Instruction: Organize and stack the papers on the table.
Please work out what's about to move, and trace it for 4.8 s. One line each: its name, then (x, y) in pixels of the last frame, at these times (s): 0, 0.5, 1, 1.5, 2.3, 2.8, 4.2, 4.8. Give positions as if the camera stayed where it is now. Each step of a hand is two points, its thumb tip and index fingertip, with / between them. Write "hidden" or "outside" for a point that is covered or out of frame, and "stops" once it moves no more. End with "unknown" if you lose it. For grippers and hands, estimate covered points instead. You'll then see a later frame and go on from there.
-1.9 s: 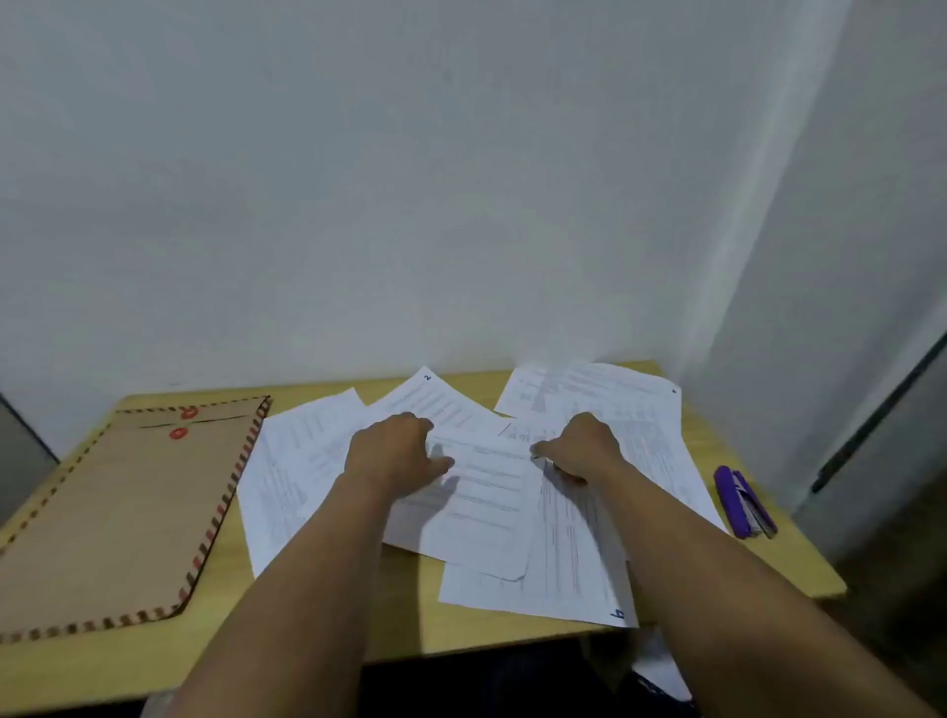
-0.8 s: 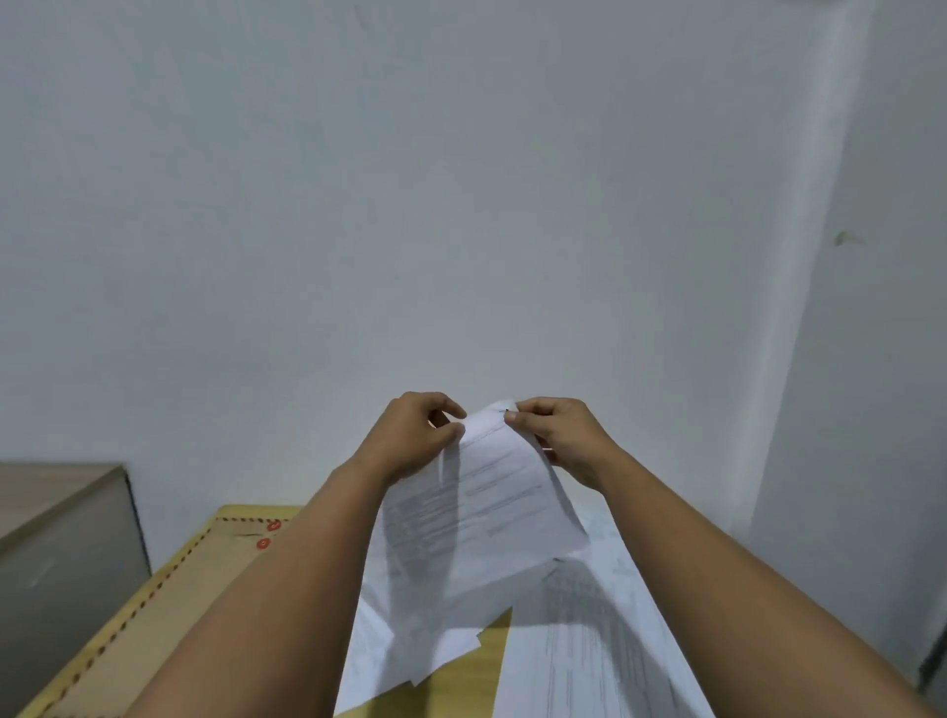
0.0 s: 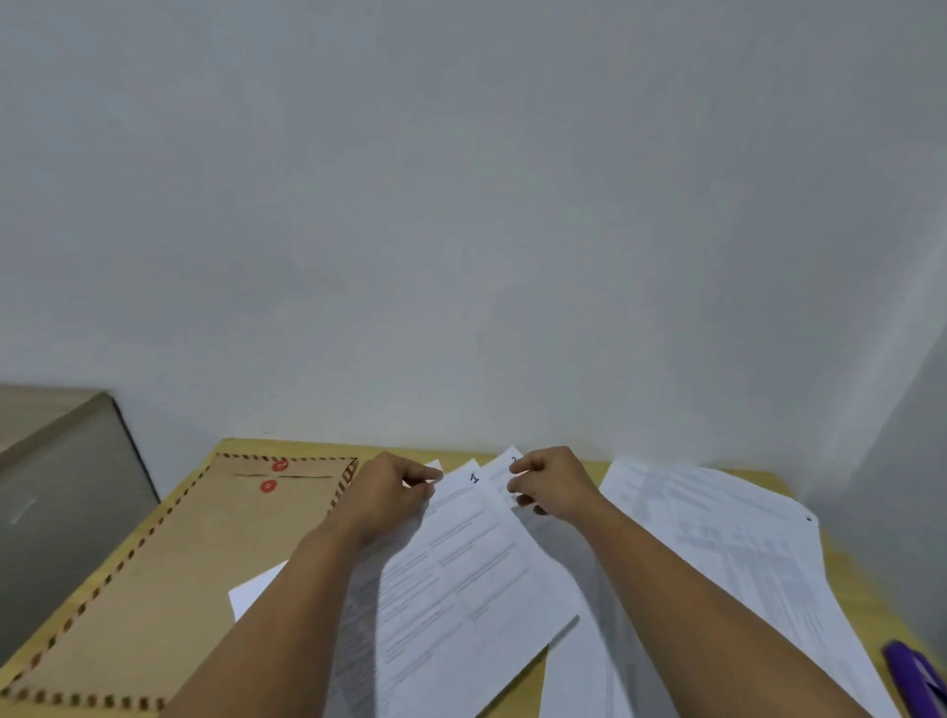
printed sheet numbered 1: (429, 600) (420, 581) (426, 566) (450, 531) (490, 518) (506, 533) (474, 587) (478, 592)
printed sheet numbered 2: (506, 481) (517, 505) (523, 492) (569, 460) hidden hidden hidden hidden
left hand: (429, 484)/(444, 478) (422, 481)/(435, 474) (429, 467)/(442, 456) (448, 415)/(463, 401) (483, 391)/(497, 364) (517, 411)/(524, 412) (526, 445)/(537, 424) (508, 438)/(528, 417)
right hand: (517, 489)/(514, 477) (514, 476)/(525, 451) (513, 452)/(516, 464) (528, 402)/(514, 406) (549, 374)/(528, 359) (564, 408)/(554, 384) (557, 418)/(550, 425) (562, 414)/(562, 395)

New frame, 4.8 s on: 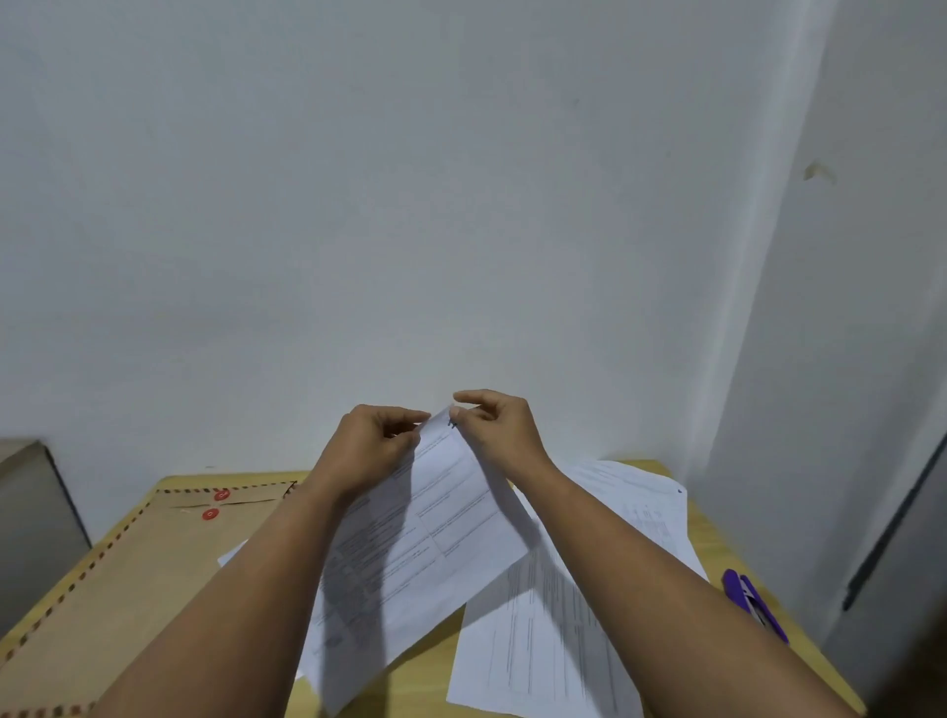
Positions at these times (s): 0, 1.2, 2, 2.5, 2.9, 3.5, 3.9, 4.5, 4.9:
printed sheet numbered 1: (392, 555) (445, 595) (449, 611) (369, 624) (313, 573) (292, 583) (328, 595) (392, 603) (394, 602)
printed sheet numbered 3: (306, 528) (306, 528) (306, 528) (306, 528) (390, 593) (365, 498) (422, 483) (518, 559) (501, 543)
left hand: (411, 433)/(428, 416) (472, 471)/(483, 462) (477, 486)/(491, 477) (377, 508)/(399, 494) (307, 496)/(338, 480) (286, 500)/(315, 482) (324, 489)/(356, 472) (398, 487)/(426, 477) (391, 499)/(424, 486)
right hand: (453, 411)/(454, 398) (662, 519)/(657, 514) (690, 642)/(718, 612) (502, 520)/(509, 513) (366, 496)/(359, 478) (362, 484)/(385, 465) (466, 479)/(476, 466) (546, 541)/(555, 519) (487, 518)/(497, 508)

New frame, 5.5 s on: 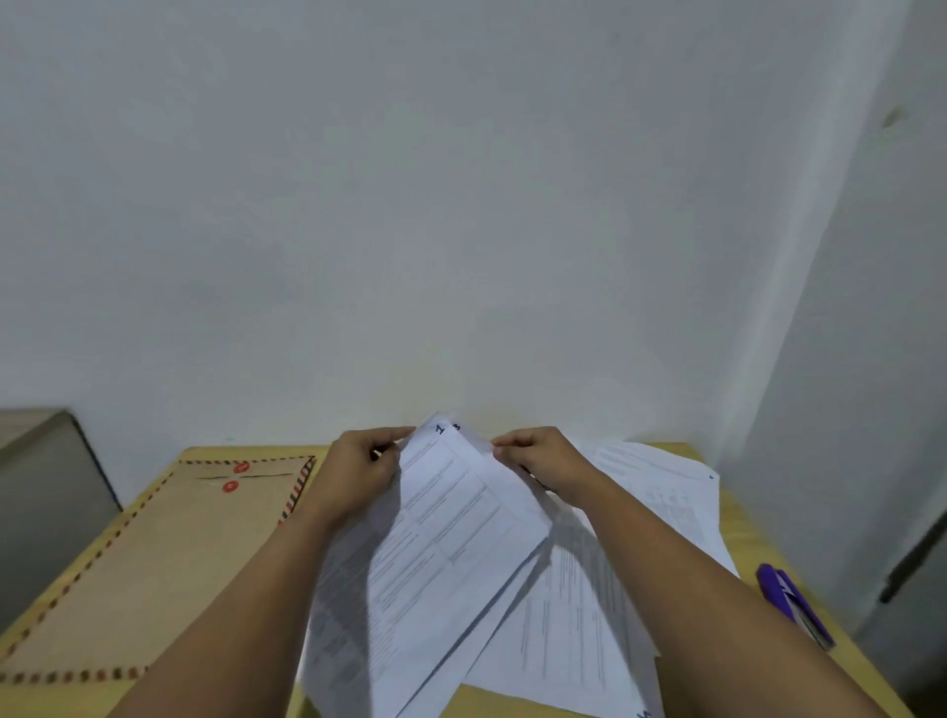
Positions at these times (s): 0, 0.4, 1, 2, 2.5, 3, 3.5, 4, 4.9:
printed sheet numbered 1: (410, 563) (422, 544) (426, 539) (430, 541) (398, 558) (431, 606) (430, 605) (425, 574) (435, 490)
printed sheet numbered 3: (488, 614) (463, 668) hidden hidden hidden hidden hidden hidden hidden
printed sheet numbered 4: (567, 622) (567, 622) (567, 622) (567, 622) (567, 622) (586, 647) (588, 652) (593, 596) (567, 458)
left hand: (390, 451)/(416, 431) (402, 431)/(425, 407) (398, 419)/(423, 400) (419, 416)/(441, 392) (411, 442)/(435, 415) (443, 474)/(474, 444) (448, 480)/(484, 445) (437, 455)/(471, 418) (434, 395)/(464, 358)
right hand: (496, 453)/(490, 449) (492, 432)/(484, 431) (492, 431)/(488, 421) (500, 415)/(486, 391) (588, 499)/(600, 494) (607, 678)/(649, 662) (612, 712)/(663, 651) (674, 562)/(669, 553) (507, 356)/(484, 371)

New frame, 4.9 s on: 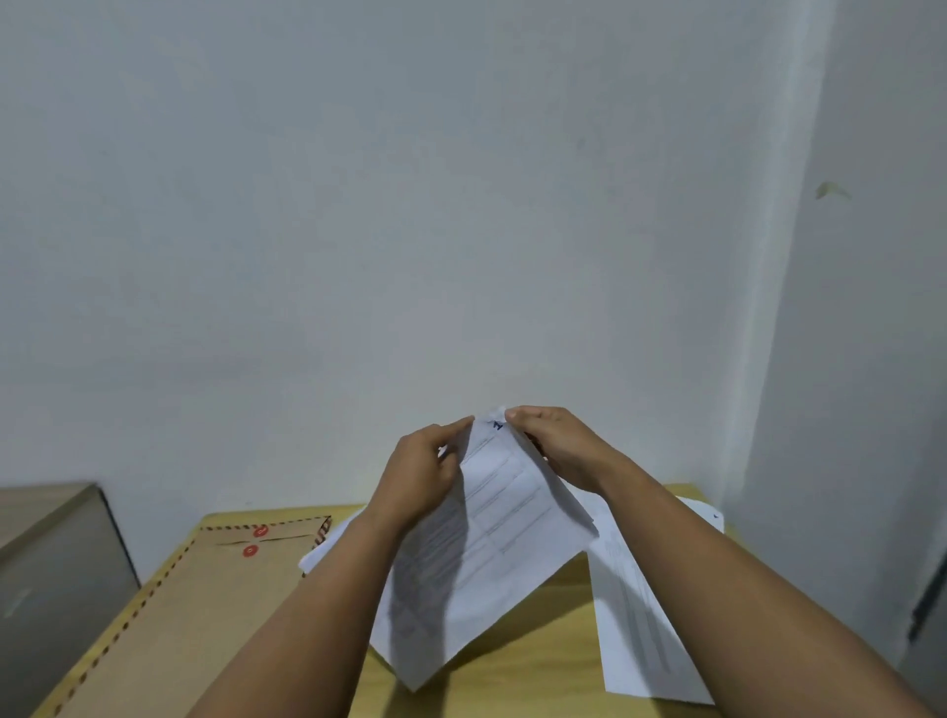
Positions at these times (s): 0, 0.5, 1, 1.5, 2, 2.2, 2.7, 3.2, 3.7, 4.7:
printed sheet numbered 1: (451, 540) (462, 548) (459, 551) (481, 649) (497, 647) (494, 643) (486, 635) (481, 608) (491, 582) (485, 579)
printed sheet numbered 5: (639, 614) (639, 614) (639, 614) (639, 614) (666, 615) (661, 612) (643, 605) (617, 555) (612, 532) (597, 494)
left hand: (447, 451)/(471, 416) (453, 446)/(473, 415) (452, 449)/(466, 457) (495, 532)/(503, 525) (509, 524)/(518, 516) (503, 517)/(512, 509) (490, 512)/(506, 499) (487, 498)/(509, 483) (486, 487)/(518, 466) (482, 478)/(503, 456)
right hand: (509, 412)/(490, 426) (501, 439)/(490, 429) (528, 450)/(519, 429) (587, 562)/(585, 536) (663, 644)/(718, 623) (666, 643)/(714, 616) (688, 632)/(708, 603) (624, 497)/(603, 486) (580, 463)/(547, 455) (583, 444)/(576, 440)

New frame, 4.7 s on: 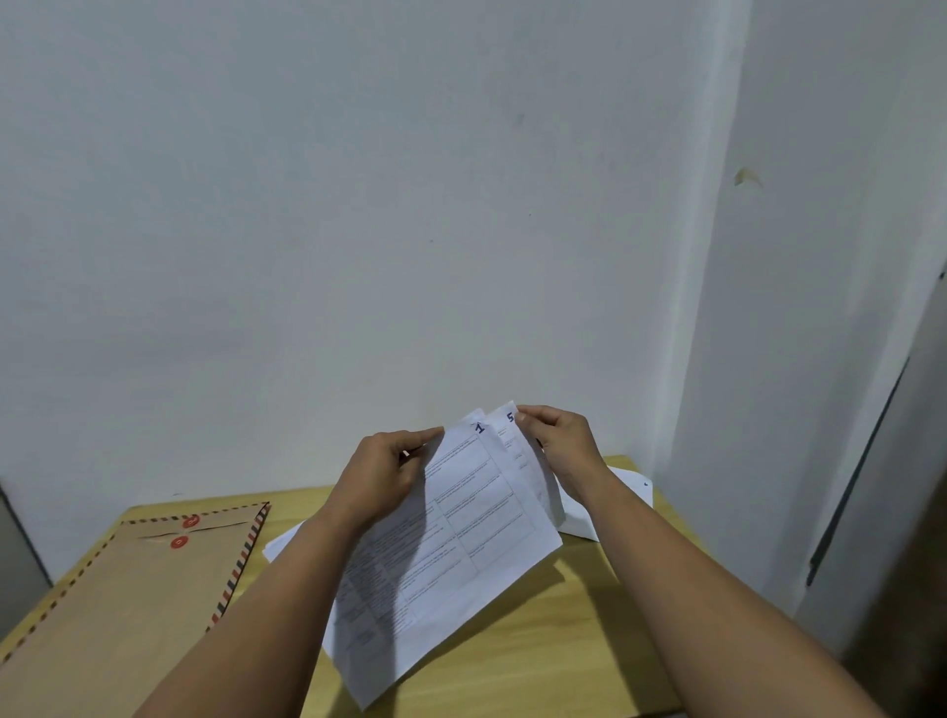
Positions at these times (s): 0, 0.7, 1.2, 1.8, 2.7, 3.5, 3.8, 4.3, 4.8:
printed sheet numbered 1: (422, 551) (437, 538) (439, 533) (427, 557) (467, 572) (439, 537) (434, 518) (422, 531) (423, 510)
printed sheet numbered 6: (592, 503) (592, 503) (592, 503) (592, 503) (572, 472) (555, 422) (523, 417) hidden hidden
left hand: (419, 453)/(441, 431) (422, 442)/(442, 421) (420, 435)/(429, 406) (416, 455)/(437, 439) (458, 501)/(484, 487) (428, 447)/(447, 423) (408, 423)/(433, 398) (400, 424)/(429, 396) (399, 429)/(417, 429)
right hand: (519, 417)/(512, 413) (499, 414)/(490, 407) (488, 410)/(483, 395) (490, 448)/(483, 435) (632, 488)/(642, 493) (572, 377)/(566, 372) (510, 374)/(503, 374) (469, 393)/(457, 394) (462, 406)/(453, 391)

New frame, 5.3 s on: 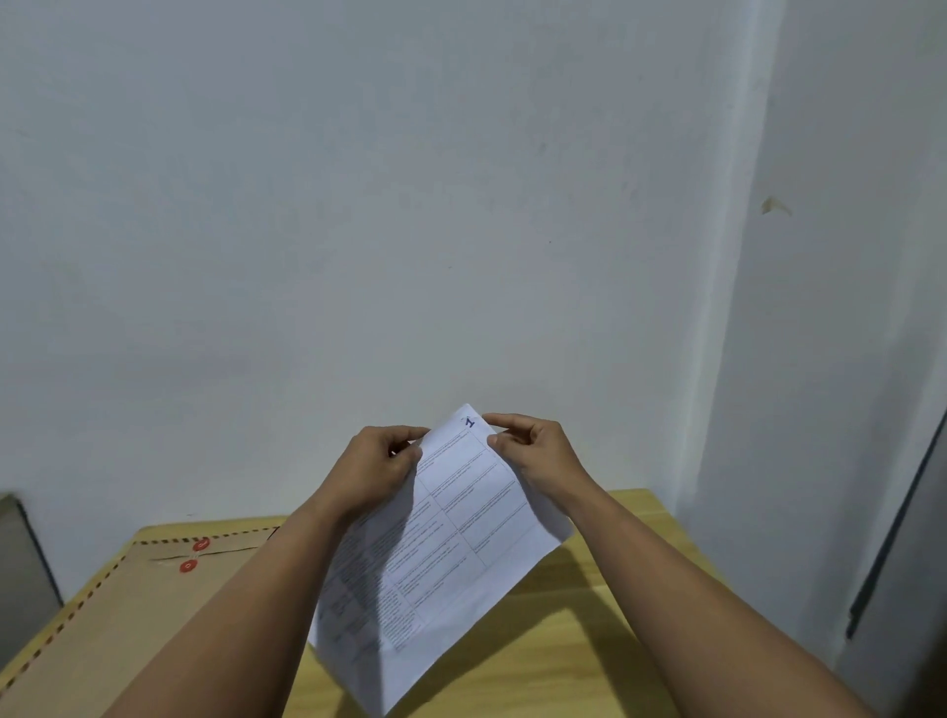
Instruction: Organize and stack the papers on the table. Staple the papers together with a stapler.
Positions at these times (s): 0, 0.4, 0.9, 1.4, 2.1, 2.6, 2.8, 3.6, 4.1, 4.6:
printed sheet numbered 1: (429, 551) (438, 628) (442, 661) (443, 672) (440, 668) (442, 669) (441, 668) (448, 669) stops
purple stapler: (741, 638) (741, 638) (741, 638) (741, 638) (709, 644) (568, 563) (568, 579) (552, 575) (538, 565) (538, 567)
left hand: (415, 447)/(439, 435) (420, 517)/(436, 503) (451, 586)/(477, 574) (471, 584)/(476, 565) (471, 589)/(478, 568) (472, 589)/(480, 567) (472, 589)/(480, 568) (475, 583)/(477, 562) stops
right hand: (491, 441)/(484, 423) (490, 524)/(489, 503) (523, 577)/(502, 572) (522, 580)/(518, 579) (675, 627)/(705, 619) (576, 573)/(593, 568) (580, 609)/(585, 580) (545, 589)/(543, 581) (533, 581)/(528, 571) (533, 583)/(529, 571)

